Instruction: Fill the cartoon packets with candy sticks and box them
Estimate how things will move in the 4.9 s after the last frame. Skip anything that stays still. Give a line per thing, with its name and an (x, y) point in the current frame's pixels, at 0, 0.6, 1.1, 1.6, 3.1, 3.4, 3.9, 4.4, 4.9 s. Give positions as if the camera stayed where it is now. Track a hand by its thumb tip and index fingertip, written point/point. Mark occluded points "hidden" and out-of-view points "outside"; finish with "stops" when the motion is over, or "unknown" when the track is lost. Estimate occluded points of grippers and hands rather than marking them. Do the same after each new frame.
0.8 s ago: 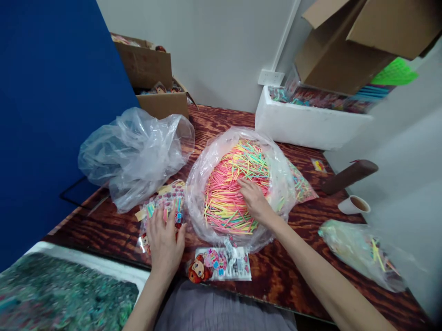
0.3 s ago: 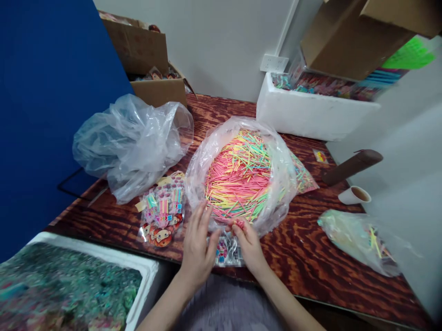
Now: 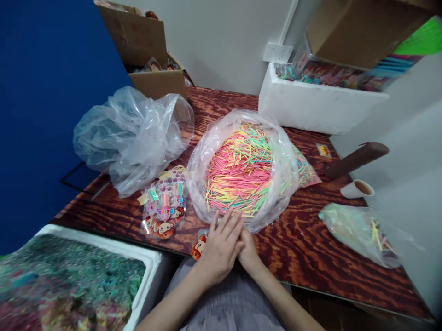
cartoon packet: (202, 246) (225, 240) (210, 241) (207, 232) (203, 234) (209, 236) (210, 237) (216, 238) (220, 236)
bunch of pink candy sticks: (239, 217) (242, 219) (245, 216) (246, 216) (253, 181) (246, 184) (240, 203) (233, 211) (240, 191)
left hand: (241, 243)/(248, 220) (225, 234)/(224, 221) (212, 216)/(210, 228) (205, 210)/(204, 217) (206, 211)/(208, 213) (208, 210)/(211, 217) (209, 214)/(209, 224) (217, 220)/(217, 225) (221, 218)/(225, 219)
right hand: (231, 230)/(225, 225) (238, 215)/(232, 218) (240, 213)/(232, 214) (241, 213)/(233, 215) (248, 185)/(244, 188) (245, 179)/(242, 181) (234, 200)/(230, 202) (230, 212)/(228, 216) (241, 183)/(238, 186)

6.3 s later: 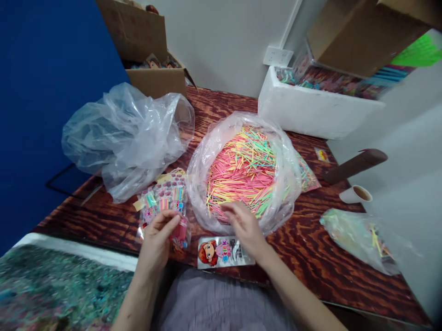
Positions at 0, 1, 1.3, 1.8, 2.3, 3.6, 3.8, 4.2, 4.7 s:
cartoon packet: (178, 234) (158, 225) stops
cartoon packet: (224, 252) (224, 252) (224, 252) (229, 249) (229, 245) (218, 245) (222, 246) (220, 246) (217, 246)
bunch of pink candy sticks: (182, 230) (164, 215) stops
bunch of green and pink candy sticks: hidden (264, 187) (269, 194) (246, 241) (250, 239) (250, 226) (261, 201) (240, 206) (223, 223)
left hand: (179, 218)/(176, 215) (230, 242)/(233, 240) (230, 244)/(229, 239) (225, 232)/(224, 235) (219, 229)/(225, 222) (211, 222)/(214, 223) (219, 225)/(224, 228) (221, 227)/(225, 231) (215, 224)/(218, 219)
right hand: (226, 212)/(219, 207) (264, 188)/(259, 191) (264, 192)/(258, 196) (241, 243)/(235, 241) (246, 238)/(240, 242) (245, 224)/(240, 226) (258, 197)/(255, 199) (238, 202)/(233, 206) (227, 213)/(217, 216)

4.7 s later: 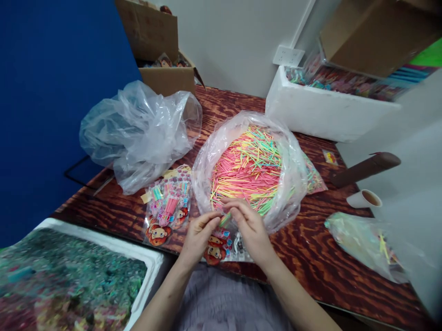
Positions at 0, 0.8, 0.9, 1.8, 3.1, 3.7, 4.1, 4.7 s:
cartoon packet: (220, 239) (209, 230) (209, 230) (206, 236) (174, 206) (166, 218) stops
bunch of green and pink candy sticks: (227, 218) (214, 218) (214, 218) (211, 224) (175, 200) hidden hidden hidden
bunch of yellow and pink candy sticks: hidden hidden hidden hidden (254, 183) (265, 195) (245, 230) (239, 234)
left hand: (218, 219)/(222, 215) (207, 213)/(211, 212) (208, 213)/(212, 213) (208, 217)/(212, 216) (171, 197)/(166, 192) (194, 209)/(189, 197) (242, 244)/(247, 221) (234, 238)/(243, 223)
right hand: (230, 208)/(221, 210) (250, 192)/(247, 179) (252, 189)/(256, 176) (217, 214)/(211, 212) (256, 187)/(255, 193) (260, 197)/(257, 197) (240, 234)/(235, 222) (235, 234)/(226, 223)

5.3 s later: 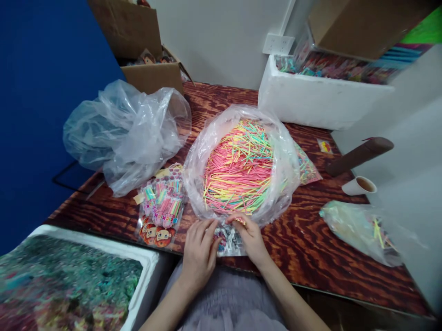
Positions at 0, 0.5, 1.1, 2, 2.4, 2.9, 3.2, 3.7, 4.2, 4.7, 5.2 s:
cartoon packet: (223, 240) (218, 241) (209, 235) (205, 235) (200, 233) (202, 232) (206, 232) (217, 237) (217, 235) (191, 224) (181, 227)
bunch of yellow and pink candy sticks: (241, 222) (245, 221) (249, 195) (250, 212) (251, 211) (250, 208) (250, 198) (240, 188) (225, 204) (193, 214) (181, 221)
left hand: (216, 239)/(218, 221) (210, 229)/(212, 224) (207, 219)/(212, 214) (207, 217)/(205, 223) (201, 214)/(201, 210) (204, 211)/(206, 211) (208, 214)/(210, 212) (217, 221)/(222, 222) (213, 221)/(219, 218) (187, 213)/(190, 209) (178, 217)/(181, 211)
right hand: (233, 220)/(227, 223) (240, 219)/(230, 217) (246, 193)/(239, 192) (242, 210)/(236, 212) (243, 210)/(238, 212) (244, 207)/(239, 209) (250, 199)/(242, 194) (241, 183)/(241, 180) (222, 205)/(218, 199) (200, 208)/(195, 197) (185, 210)/(177, 213)

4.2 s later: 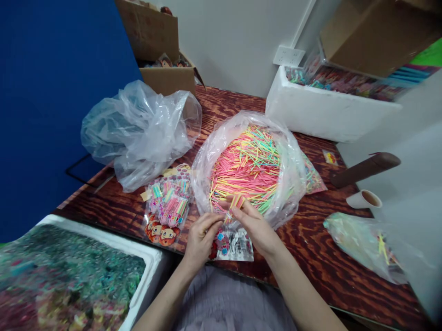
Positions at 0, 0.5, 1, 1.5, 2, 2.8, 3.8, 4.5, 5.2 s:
cartoon packet: (221, 238) (198, 224) (187, 224) (173, 222) (174, 223) (190, 219) (187, 232) (179, 207) (180, 208)
bunch of yellow and pink candy sticks: (235, 207) (202, 215) (190, 221) (178, 218) (179, 220) (196, 213) (190, 229) (183, 201) (184, 201)
left hand: (221, 222)/(226, 220) (195, 213)/(197, 209) (187, 216)/(189, 210) (169, 214)/(167, 213) (171, 213)/(170, 210) (195, 210)/(187, 206) (186, 219)/(186, 221) (178, 198)/(177, 192) (179, 198)/(176, 190)
right hand: (232, 207)/(228, 201) (211, 208)/(206, 198) (196, 209)/(188, 212) (242, 190)/(238, 194) (245, 182)/(242, 185) (410, 236)/(408, 232) (204, 229)/(193, 217) (222, 189)/(221, 188) (239, 165)/(242, 171)

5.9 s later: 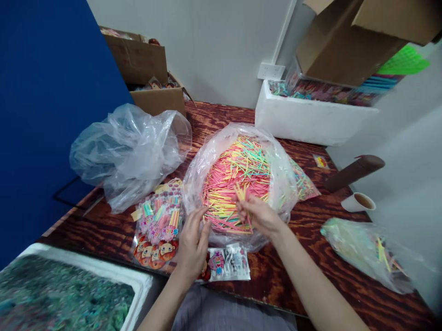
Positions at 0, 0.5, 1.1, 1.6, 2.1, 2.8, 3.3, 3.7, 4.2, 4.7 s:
bunch of yellow and pink candy sticks: (242, 198) (245, 212) (249, 230) (236, 250) (244, 216) (240, 199) (246, 240) (242, 258) (247, 249) (262, 239)
left hand: (209, 223)/(210, 208) (229, 251)/(237, 230) (220, 262)/(221, 264) (224, 244)/(226, 240) (225, 256)/(230, 248) (224, 256)/(228, 248) (226, 255)/(227, 245) (226, 255)/(226, 244) (225, 254)/(224, 251) (214, 245)/(224, 236)
right hand: (239, 202)/(236, 202) (229, 247)/(221, 244) (242, 233)/(242, 234) (230, 246)/(227, 242) (245, 220)/(242, 220) (238, 203)/(240, 204) (238, 239)/(237, 240) (235, 257)/(229, 260) (240, 247)/(231, 246) (252, 237)/(249, 235)

